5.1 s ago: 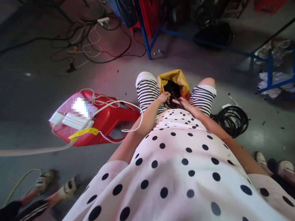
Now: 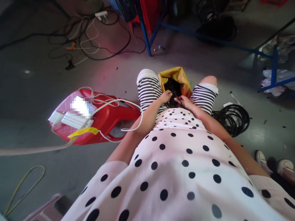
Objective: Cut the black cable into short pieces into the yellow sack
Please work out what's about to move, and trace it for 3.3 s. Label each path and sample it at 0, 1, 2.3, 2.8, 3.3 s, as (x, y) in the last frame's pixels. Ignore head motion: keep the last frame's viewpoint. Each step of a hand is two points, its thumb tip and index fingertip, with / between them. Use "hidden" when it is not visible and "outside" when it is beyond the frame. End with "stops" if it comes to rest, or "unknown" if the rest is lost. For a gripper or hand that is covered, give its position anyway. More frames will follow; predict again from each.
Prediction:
left hand: (172, 94)/(172, 95) (171, 95)/(172, 94) (173, 96)/(171, 95) (167, 89)/(165, 90) (169, 89)/(168, 90)

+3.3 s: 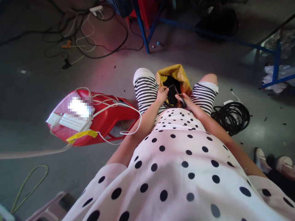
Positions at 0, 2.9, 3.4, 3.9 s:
scissors: (181, 98) hidden (181, 91) (177, 96)
black cable bunch: (167, 103) (175, 112) (175, 107) (174, 111)
left hand: (168, 88)/(167, 89) (168, 95)/(169, 96) (166, 79)/(166, 79) (170, 85)/(170, 86)

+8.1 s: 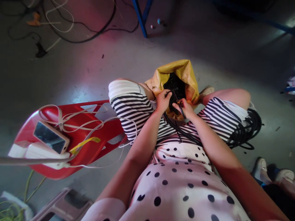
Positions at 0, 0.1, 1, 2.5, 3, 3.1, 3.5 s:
scissors: (179, 105) (179, 105) (180, 105) (180, 107) (185, 103) (184, 104) hidden
left hand: (170, 93)/(171, 92) (171, 93)/(172, 92) (173, 99)/(176, 97) (171, 99)/(170, 100) unknown
right hand: (171, 104)/(178, 104) (171, 104)/(178, 104) (171, 103)/(178, 104) (171, 105)/(178, 107) (177, 100)/(186, 103) (176, 103)/(185, 104) unknown

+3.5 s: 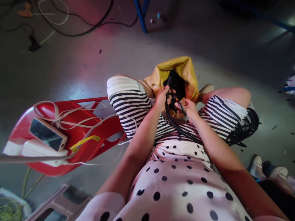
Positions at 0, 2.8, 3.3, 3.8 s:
left hand: (170, 81)/(169, 90) (173, 94)/(174, 93) (173, 97)/(175, 96) (172, 94)/(174, 94)

